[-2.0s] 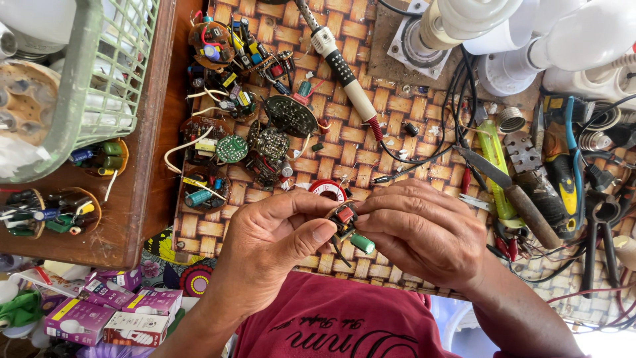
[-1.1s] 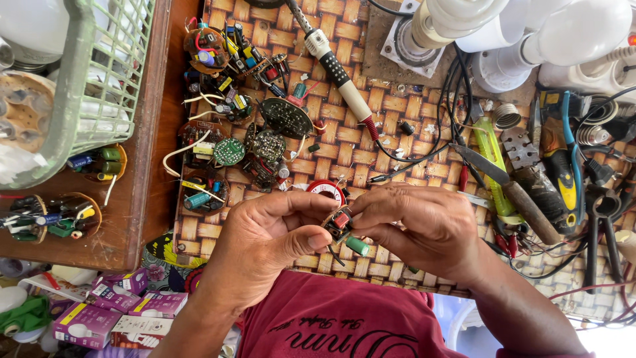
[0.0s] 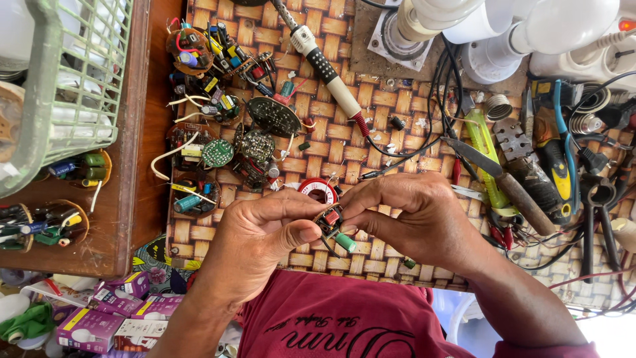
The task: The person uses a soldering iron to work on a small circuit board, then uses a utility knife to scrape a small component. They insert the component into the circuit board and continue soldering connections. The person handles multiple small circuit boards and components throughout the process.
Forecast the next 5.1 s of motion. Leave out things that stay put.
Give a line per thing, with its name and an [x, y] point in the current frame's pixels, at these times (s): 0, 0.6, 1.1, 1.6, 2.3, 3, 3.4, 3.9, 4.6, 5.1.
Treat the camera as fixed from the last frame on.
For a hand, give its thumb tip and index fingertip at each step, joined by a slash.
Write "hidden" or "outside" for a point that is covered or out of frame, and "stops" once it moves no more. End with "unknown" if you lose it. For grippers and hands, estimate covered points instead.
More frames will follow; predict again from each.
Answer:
small round circuit board with green capacitor: [330, 220] [328, 217] [324, 221] [325, 222] [328, 212] hidden hidden hidden [377, 192] [377, 192]
knife with brown handle: [503, 179] [503, 179] [503, 179] [503, 179] [503, 179] [503, 179] [503, 179] [505, 171] [444, 229] [444, 227]
tiny electronic component with wire leads: hidden hidden hidden hidden [355, 201] [394, 209] [442, 209] [429, 201] hidden hidden
left hand: [320, 233]/[323, 210] [307, 225]/[321, 207] [305, 224]/[317, 208] [310, 232]/[320, 207] [315, 213]/[325, 207] [400, 225]/[402, 197] [432, 222]/[427, 209] [425, 205]/[421, 189] [431, 235]/[431, 220] [430, 231]/[430, 215]
right hand: [344, 222]/[345, 223] [347, 230]/[353, 215] [344, 238]/[352, 223] [343, 234]/[346, 220] [364, 205]/[369, 202] [409, 203]/[405, 204] [461, 201]/[463, 192] [519, 179]/[517, 161] [461, 234]/[448, 207] [455, 229]/[450, 199]

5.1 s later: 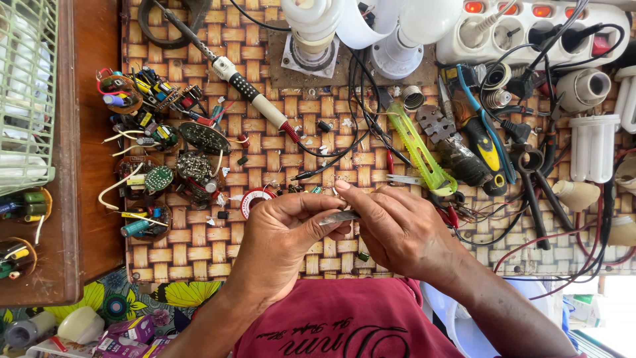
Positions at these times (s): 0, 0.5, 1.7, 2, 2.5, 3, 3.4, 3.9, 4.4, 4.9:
knife with brown handle: [366, 214] [365, 213] [345, 215] [343, 215] [345, 213] [344, 210] [344, 211] [350, 217] [354, 216] [342, 212]
left hand: [339, 218]/[343, 204] [342, 217]/[345, 203] [331, 225]/[327, 206] [331, 225]/[325, 207] [328, 219]/[325, 201] [329, 219]/[326, 204] [327, 219]/[324, 199] [325, 220]/[321, 203] stops
right hand: [363, 213]/[346, 185] [359, 214]/[342, 187] [350, 210]/[328, 185] [343, 213]/[326, 186] [339, 211]/[325, 185] [339, 209]/[323, 183] [342, 211]/[325, 184] [342, 214]/[324, 188] [348, 214]/[327, 187] [339, 211]/[323, 184]

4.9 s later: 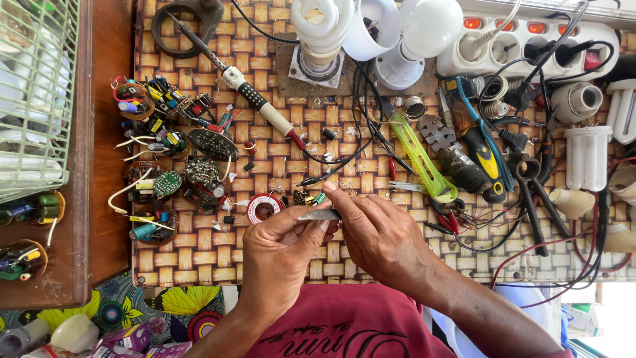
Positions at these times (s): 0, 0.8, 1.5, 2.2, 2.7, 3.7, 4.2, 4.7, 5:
small round circuit board with green capacitor: [303, 198] [303, 198] [303, 198] [303, 198] [303, 198] [313, 208] [324, 209] [329, 218] [330, 213]
knife with brown handle: [349, 215] [347, 211] [353, 215] [417, 150] [430, 152] stops
tiny electronic component with wire leads: hidden hidden [333, 215] [306, 199] [319, 207] [339, 203] [341, 213] [349, 234] hidden
left hand: [327, 224]/[329, 205] [325, 219]/[330, 210] [329, 222]/[330, 211] [303, 211]/[298, 195] [318, 216]/[311, 208] [311, 238]/[300, 202] [320, 235]/[310, 198] [319, 245]/[314, 203] [325, 241]/[311, 208]
right hand: [345, 214]/[330, 187] [347, 209]/[330, 182] [350, 222]/[327, 195] [412, 155]/[416, 124] [337, 217]/[322, 205] [345, 202]/[348, 199] [353, 220]/[350, 213] [365, 239]/[364, 234] [352, 236]/[355, 226]

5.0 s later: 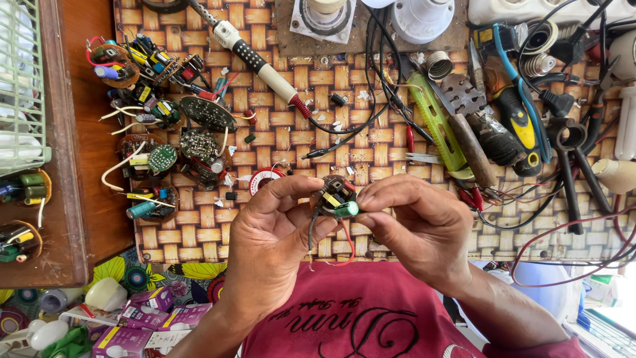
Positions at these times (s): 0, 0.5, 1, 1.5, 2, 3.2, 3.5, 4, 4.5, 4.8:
small round circuit board with green capacitor: [337, 196] [331, 187] [327, 181] [320, 184] [322, 187] [332, 209] [331, 210] [336, 219] [341, 223] [340, 226]
left hand: [332, 225]/[316, 188] [328, 214]/[310, 180] [313, 225]/[307, 173] [308, 197]/[306, 170] [310, 202]/[304, 181] [327, 233]/[313, 193] [326, 232]/[315, 203] [332, 246]/[321, 214] stops
right hand: [363, 219]/[366, 208] [355, 204]/[360, 196] [351, 195]/[354, 189] [347, 196]/[347, 192] [346, 195]/[349, 189] [351, 223]/[351, 215] [350, 225]/[355, 215] [353, 232]/[358, 221] [358, 236]/[363, 227] [358, 240]/[363, 229]

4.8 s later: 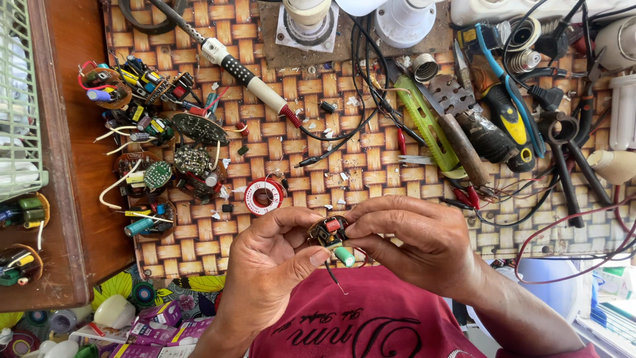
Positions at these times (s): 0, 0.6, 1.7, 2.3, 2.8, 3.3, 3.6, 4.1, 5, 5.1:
small round circuit board with green capacitor: [330, 232] [331, 230] [323, 217] [338, 224] [343, 215] [324, 218] [310, 216] [296, 210] [278, 213] [280, 214]
left hand: [326, 256]/[315, 220] [325, 255]/[314, 221] [317, 240]/[307, 209] [308, 220]/[321, 203] [279, 273]/[245, 228] [318, 237]/[312, 212] [307, 235]/[298, 208] [291, 224]/[289, 200] [262, 217]/[269, 205] [263, 221]/[269, 207]
right hand: [349, 244]/[353, 233] [353, 242]/[352, 233] [344, 229]/[346, 224] [357, 222]/[347, 204] [367, 214]/[360, 196] [342, 218]/[340, 201] [327, 219]/[322, 200] [309, 212]/[304, 195] [286, 216]/[290, 198] [289, 217]/[292, 196]

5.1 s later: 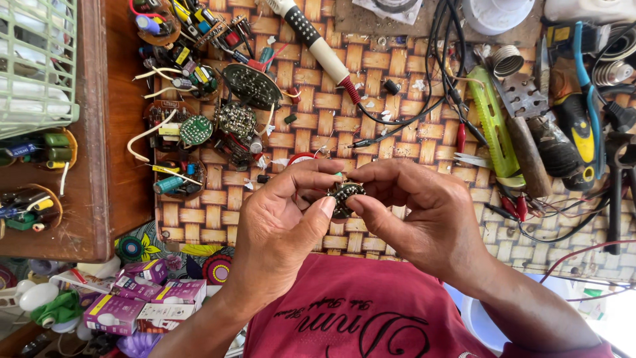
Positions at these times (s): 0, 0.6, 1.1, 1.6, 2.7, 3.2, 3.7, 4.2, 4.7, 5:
small round circuit board with green capacitor: [346, 198] [352, 202] [350, 200] [347, 197] [266, 181] [282, 173] [289, 171] [305, 165] [315, 165] [317, 167]
red and white solder wire spool: [304, 162] [304, 162] [304, 162] [304, 162] [304, 162] [304, 162] [323, 172] [318, 186] [323, 187] [324, 186]
left hand: [331, 203]/[338, 188] [342, 209]/[341, 190] [338, 208]/[339, 190] [337, 201]/[338, 188] [265, 193]/[251, 169] [280, 185]/[273, 164] [290, 185]/[275, 162] [303, 188]/[290, 155] [307, 188]/[300, 157] [311, 190]/[300, 158]
right hand: [353, 202]/[356, 180] [358, 209]/[362, 185] [356, 208]/[360, 184] [350, 206]/[354, 181] [328, 170]/[337, 161] [325, 167]/[324, 161] [349, 169]/[349, 168] [332, 207]/[335, 206] [326, 211]/[330, 209] [325, 213]/[329, 212]

